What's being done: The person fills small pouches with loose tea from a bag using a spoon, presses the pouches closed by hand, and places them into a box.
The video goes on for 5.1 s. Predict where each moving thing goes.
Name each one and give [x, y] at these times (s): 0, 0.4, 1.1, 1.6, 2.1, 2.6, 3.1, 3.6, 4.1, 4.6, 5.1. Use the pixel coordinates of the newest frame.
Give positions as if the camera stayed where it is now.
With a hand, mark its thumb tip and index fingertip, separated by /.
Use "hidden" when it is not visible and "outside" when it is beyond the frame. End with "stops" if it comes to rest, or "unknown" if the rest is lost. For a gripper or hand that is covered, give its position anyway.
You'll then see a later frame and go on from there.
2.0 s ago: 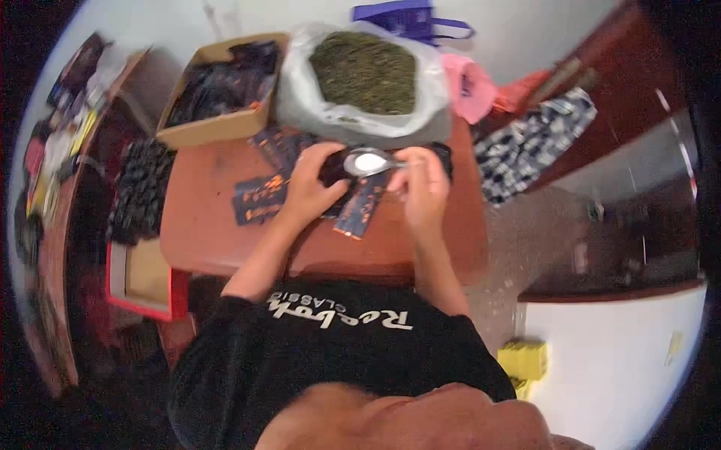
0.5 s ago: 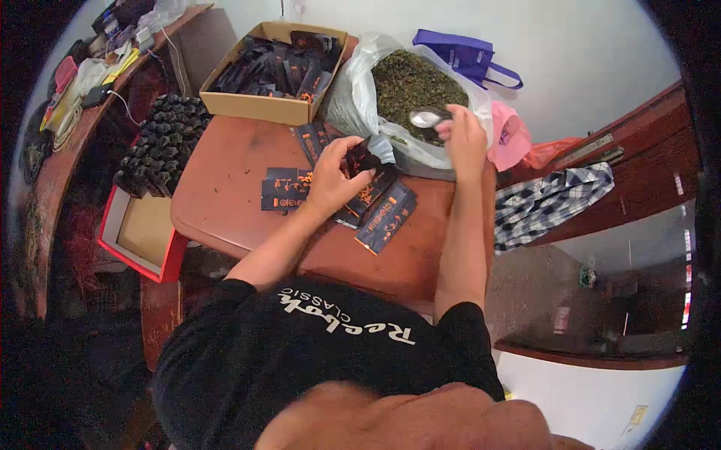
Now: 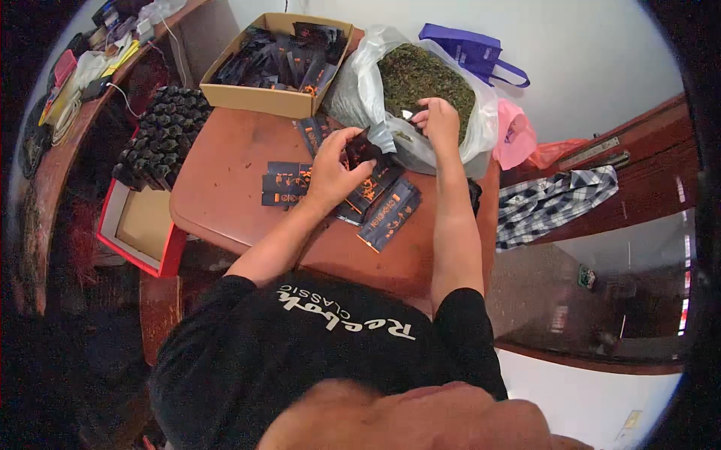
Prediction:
metal spoon: [412, 116] [426, 108] [418, 131] [403, 142] [422, 124] [421, 113] [429, 125] [404, 140] [539, 145] [404, 102] [415, 110]
right hand: [432, 101]/[420, 104] [448, 101]/[436, 101] [448, 114]/[436, 116] [420, 133]/[412, 128] [434, 106]/[431, 110] [443, 106]/[434, 105] [458, 113]/[446, 113] [419, 131]/[416, 129] [566, 162]/[556, 152] [424, 93]/[415, 92] [438, 105]/[426, 104]

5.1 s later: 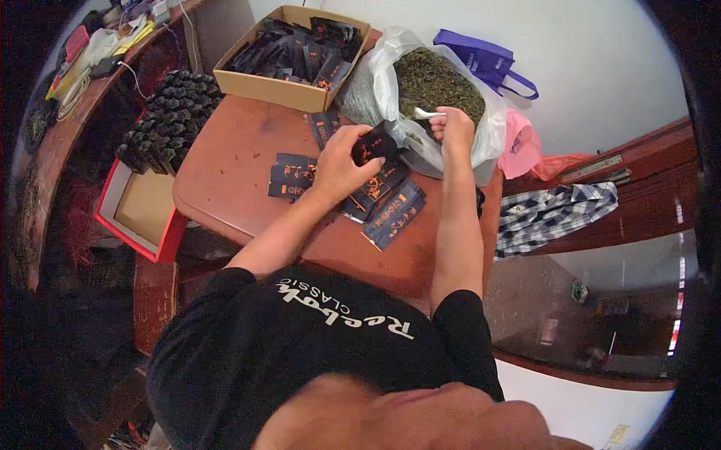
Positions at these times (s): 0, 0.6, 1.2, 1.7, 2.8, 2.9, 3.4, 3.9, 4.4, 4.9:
metal spoon: [426, 114] [444, 122] [416, 131] [510, 107] [419, 116] [419, 115] [439, 112] [429, 129] [402, 134] [521, 122]
right hand: [449, 110]/[437, 109] [471, 114]/[460, 113] [437, 124]/[434, 123] [534, 122]/[527, 114] [439, 108]/[428, 109] [439, 109]/[429, 109] [459, 108]/[451, 106] [457, 116]/[447, 116] [412, 146]/[410, 131] [546, 147]/[540, 135]

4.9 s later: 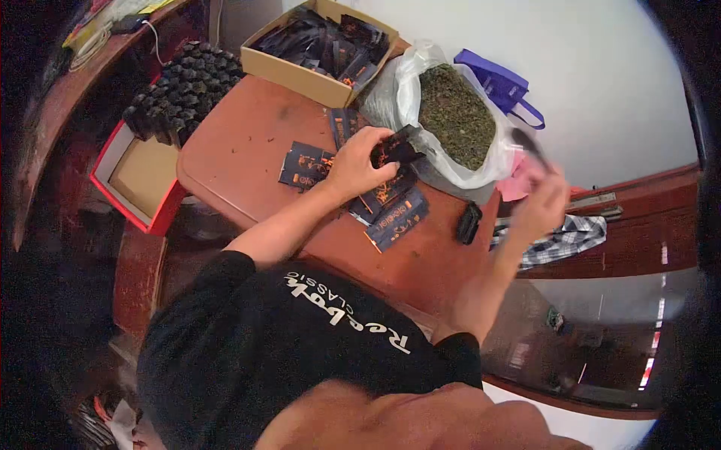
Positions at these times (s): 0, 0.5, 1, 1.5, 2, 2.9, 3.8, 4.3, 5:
metal spoon: [533, 151] [505, 230] hidden hidden hidden hidden [482, 226] [465, 220] [456, 231]
black foil pouch with orange print: [397, 147] [394, 151] [175, 129] [137, 131] stops
black foil pouch with orange print: [304, 171] [304, 171] [304, 171] [304, 171] [304, 171] [304, 171] [313, 174] [310, 165] [356, 193]
left hand: [394, 165]/[389, 134] [396, 171]/[393, 134] [188, 145]/[162, 128] [144, 138]/[131, 135] [147, 130]/[132, 126] [149, 136]/[135, 135] [301, 187]/[311, 139] [299, 181]/[310, 133] [348, 203]/[379, 178]
right hand: [553, 177]/[548, 165] [520, 232]/[515, 225] [541, 259]/[537, 249] [526, 247]/[525, 242] [527, 250]/[525, 240] [519, 246]/[517, 241] [500, 232]/[494, 230] [488, 226]/[483, 222] [475, 224]/[471, 216]

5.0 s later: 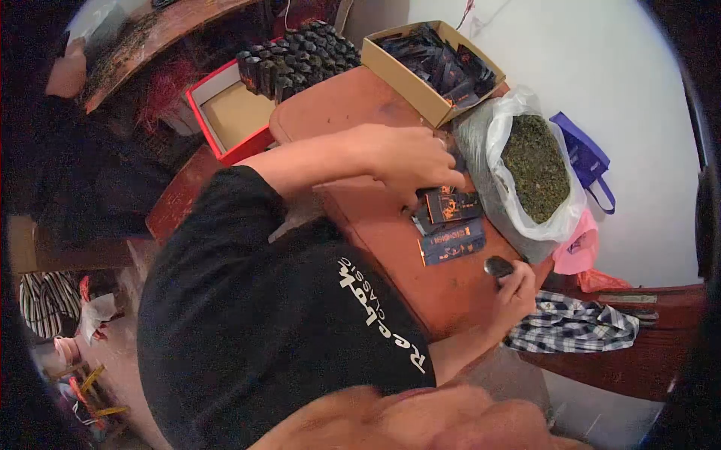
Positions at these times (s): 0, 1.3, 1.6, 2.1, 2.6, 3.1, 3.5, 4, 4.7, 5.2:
metal spoon: [502, 269] [490, 222] [470, 216] [475, 219] [487, 217] [497, 209] [502, 210] [558, 204] [515, 169] [534, 178]
black foil pouch with orange print: [426, 193] [434, 202] [432, 205] [439, 196] [456, 192] [454, 183] [463, 186] [487, 161] [479, 158] [479, 162]
left hand: [415, 197]/[451, 186] [430, 219]/[448, 180] [425, 218]/[447, 183] [429, 207]/[454, 178] [452, 201]/[478, 180] [451, 194]/[470, 170] [462, 195]/[479, 171] [482, 171]/[493, 144] [473, 165]/[478, 138] [473, 169]/[478, 142]
right hand: [523, 268]/[521, 260] [515, 241]/[508, 229] [489, 226]/[483, 217] [493, 227]/[482, 218] [508, 233]/[498, 223] [496, 233]/[499, 222] [502, 235]/[505, 224] [577, 239]/[570, 220] [530, 167]/[520, 163] [549, 179]/[541, 174]

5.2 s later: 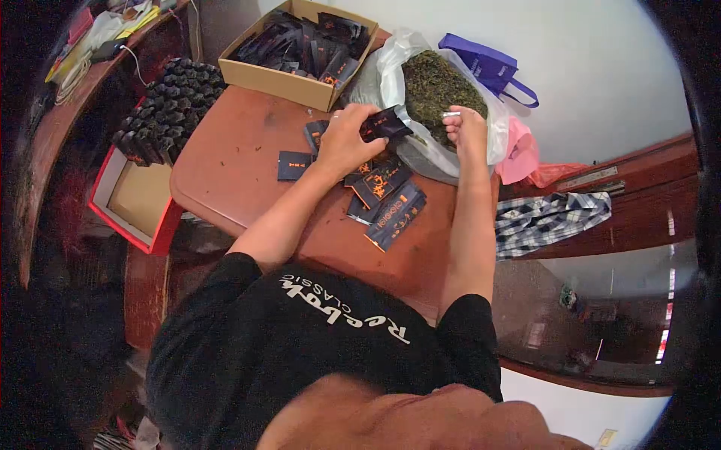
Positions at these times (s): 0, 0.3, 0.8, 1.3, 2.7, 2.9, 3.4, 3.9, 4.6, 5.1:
metal spoon: [446, 115] [449, 119] [445, 116] [431, 114] [441, 120] [443, 120] [450, 116] [413, 117] [427, 120] [423, 116]
right hand: [462, 109]/[452, 107] [463, 113]/[454, 111] [463, 107]/[451, 106] [452, 103]/[440, 105] [456, 113]/[448, 111] [460, 114]/[451, 113] [471, 111]/[461, 110] [432, 110]/[426, 109] [442, 112]/[436, 114] [440, 109]/[431, 108]

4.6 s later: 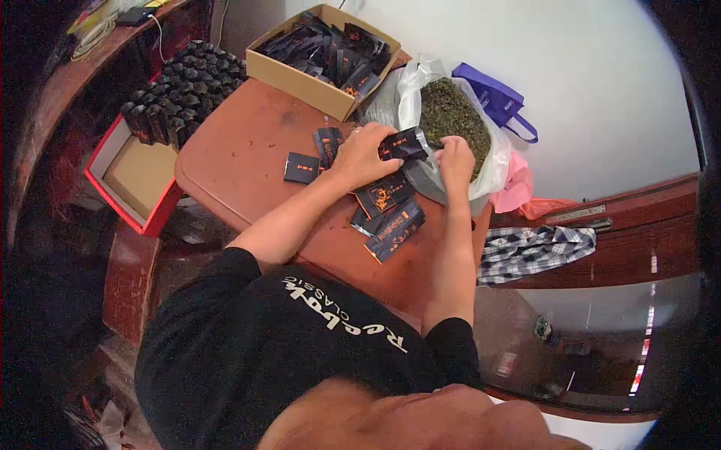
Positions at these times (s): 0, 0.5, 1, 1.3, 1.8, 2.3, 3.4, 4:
metal spoon: [436, 144] [433, 140] [435, 141] [446, 144] [457, 144] [433, 141] [468, 229] [471, 227]
black foil pouch with orange print: [403, 145] [403, 145] [403, 145] [404, 147] [402, 146] [401, 146] [188, 126] [121, 135]
left hand: [396, 162]/[391, 134] [398, 162]/[392, 134] [396, 161]/[391, 133] [397, 161]/[393, 134] [396, 161]/[390, 133] [395, 162]/[390, 134] [205, 141]/[180, 115] [126, 141]/[111, 140]
right hand: [452, 138]/[445, 140] [450, 135]/[441, 133] [452, 137]/[444, 135] [463, 142]/[454, 139] [478, 141]/[469, 138] [450, 142]/[444, 136] [489, 246]/[483, 233] [485, 242]/[480, 233]

